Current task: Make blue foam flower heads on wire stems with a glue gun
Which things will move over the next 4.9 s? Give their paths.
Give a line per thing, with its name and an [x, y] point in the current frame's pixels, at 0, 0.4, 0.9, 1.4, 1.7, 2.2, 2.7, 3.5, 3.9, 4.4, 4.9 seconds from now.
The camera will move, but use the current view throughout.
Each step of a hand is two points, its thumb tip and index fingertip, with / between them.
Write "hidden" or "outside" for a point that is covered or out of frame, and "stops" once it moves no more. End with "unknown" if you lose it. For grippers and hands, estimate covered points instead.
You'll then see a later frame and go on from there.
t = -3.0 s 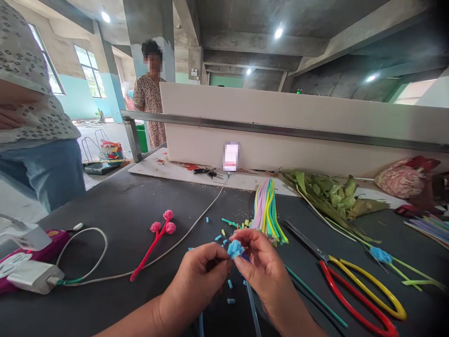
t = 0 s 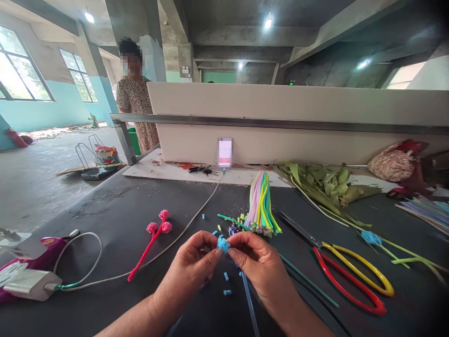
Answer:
blue foam flower on a blue stem: [223, 245] [224, 246] [222, 250] [225, 250] [226, 253] [224, 251] [223, 248] [227, 250] [227, 253] [224, 249] [221, 235]
left hand: [221, 247]/[217, 248] [215, 254]/[219, 251] [220, 262]/[217, 248] [220, 253]/[220, 254] [219, 257]/[222, 259] [216, 260]/[224, 254] [220, 255]/[215, 250] [222, 254]/[217, 252] [221, 252]/[216, 263] [219, 252]/[217, 248] [223, 245]/[213, 245]

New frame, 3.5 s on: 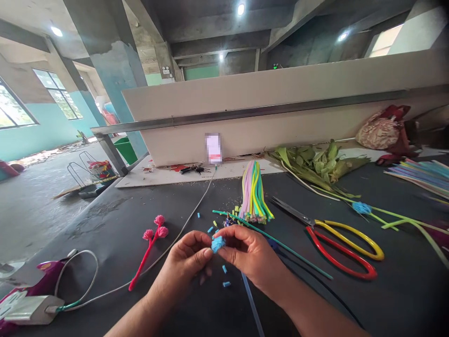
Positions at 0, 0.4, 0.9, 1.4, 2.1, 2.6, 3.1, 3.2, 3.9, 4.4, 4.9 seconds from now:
blue foam flower on a blue stem: [217, 244] [218, 246] [214, 244] [210, 231] [218, 221] [223, 226] stops
left hand: [213, 249]/[210, 248] [212, 247]/[209, 258] [210, 247]/[209, 244] [212, 240]/[204, 242] [219, 231]/[218, 236] [230, 236]/[220, 245] [227, 236]/[221, 250] [227, 234]/[220, 248] [230, 239]/[227, 244] [223, 233]/[221, 241] [217, 226]/[218, 242]
right hand: [215, 249]/[214, 242] [212, 252]/[212, 247] [218, 247]/[213, 239] [219, 244]/[217, 234] [220, 239]/[222, 242] [228, 228]/[226, 226] [225, 229]/[228, 232] [225, 230]/[225, 230] [227, 227]/[228, 229] [227, 228]/[225, 230] [225, 231]/[221, 224]

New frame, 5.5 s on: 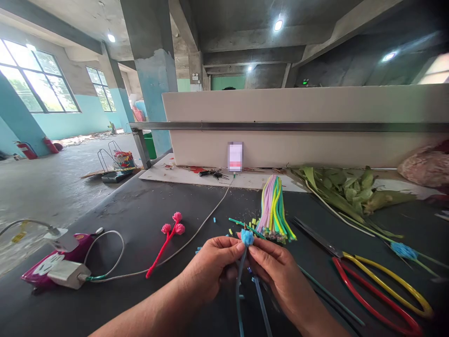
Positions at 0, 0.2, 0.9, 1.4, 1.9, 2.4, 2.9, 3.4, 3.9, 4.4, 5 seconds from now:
blue foam flower on a blue stem: [247, 239] [246, 237] [216, 210] [214, 210] [217, 211] [209, 207] [212, 209] [214, 211] [215, 211] [216, 220] [220, 222]
dark blue glue gun: hidden [249, 266] [259, 262] [261, 251] [265, 249] [298, 252] [303, 245] [322, 240] [322, 258] [323, 265] [323, 265]
left hand: [245, 242]/[244, 255] [242, 241]/[242, 255] [216, 214]/[219, 221] [219, 220]/[218, 226] [221, 222]/[213, 226] [215, 217]/[209, 223] [217, 219]/[211, 225] [219, 222]/[212, 228] [218, 225]/[210, 229] [214, 233]/[208, 236] [219, 233]/[212, 234]
right hand: [249, 247]/[240, 237] [256, 242]/[246, 233] [285, 280]/[265, 253] [280, 265]/[263, 244] [268, 255]/[262, 241] [287, 256]/[279, 247] [300, 255]/[296, 238] [325, 252]/[323, 239] [328, 269]/[326, 259] [253, 265]/[248, 269] [222, 270]/[216, 275]

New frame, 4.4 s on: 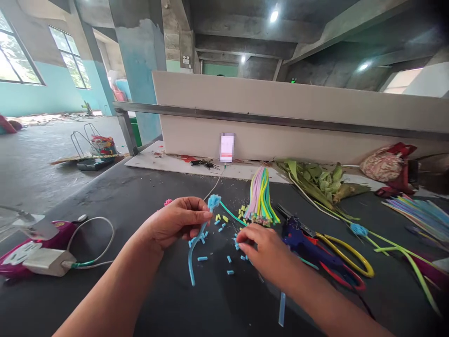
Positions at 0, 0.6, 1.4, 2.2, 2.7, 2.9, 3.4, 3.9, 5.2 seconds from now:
blue foam flower on a blue stem: [213, 203] [217, 205] [229, 214] [222, 204] [221, 203] [220, 204] [223, 209] [232, 213] [236, 218]
dark blue glue gun: [303, 243] [303, 243] [303, 243] [303, 243] [303, 243] [303, 243] [299, 237] hidden [294, 264]
small blue foam piece: hidden hidden [241, 218] [239, 233] hidden hidden hidden hidden hidden
left hand: [212, 215]/[206, 217] [216, 215]/[209, 216] [230, 223]/[224, 229] [221, 212]/[218, 224] [220, 213]/[215, 224] [219, 212]/[215, 222] [222, 217]/[217, 225] [234, 222]/[230, 235] [240, 229]/[233, 235]
right hand: [243, 243]/[239, 246] [215, 249]/[209, 254] [246, 215]/[245, 218] [227, 236]/[224, 240] [244, 227]/[236, 227] [303, 232]/[294, 225] [321, 251]/[302, 223] unknown

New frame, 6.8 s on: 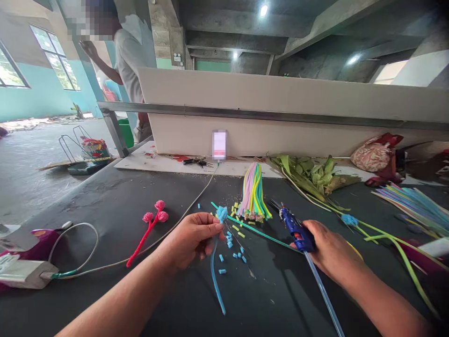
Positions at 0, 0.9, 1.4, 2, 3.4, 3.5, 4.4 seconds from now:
blue foam flower on a blue stem: [222, 215] [202, 203] [205, 206] [208, 207] [210, 209] stops
dark blue glue gun: [298, 233] [283, 244] stops
left hand: [225, 225]/[221, 234] [202, 214]/[197, 217] [207, 215]/[202, 220] [211, 216]/[207, 221] [210, 221]/[207, 222] stops
right hand: [298, 240]/[301, 233] [230, 241]/[230, 247] [215, 236]/[213, 240] [220, 210]/[217, 204] [218, 208]/[219, 209] [218, 208]/[219, 206] [213, 209]/[208, 200]

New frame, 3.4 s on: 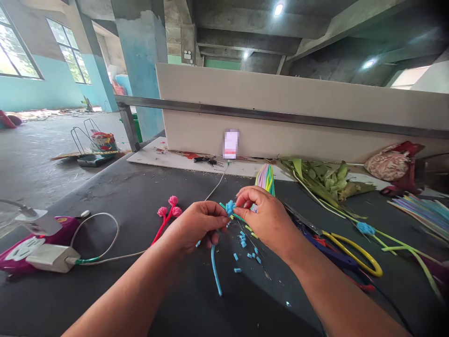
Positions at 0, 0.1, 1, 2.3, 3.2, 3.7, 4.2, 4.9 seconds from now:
blue foam flower on a blue stem: [229, 208] [229, 208] [233, 208] [248, 227] [209, 192] [217, 197] [222, 199] [227, 203]
left hand: [230, 220]/[227, 221] [229, 220]/[226, 221] [232, 220]/[228, 222] [251, 240]/[243, 244] [211, 203]/[204, 208] [219, 208]/[215, 216] [229, 212]/[221, 217] [234, 217]/[223, 218]
right hand: [237, 208]/[239, 209] [237, 208]/[238, 206] [233, 209]/[226, 199] unknown

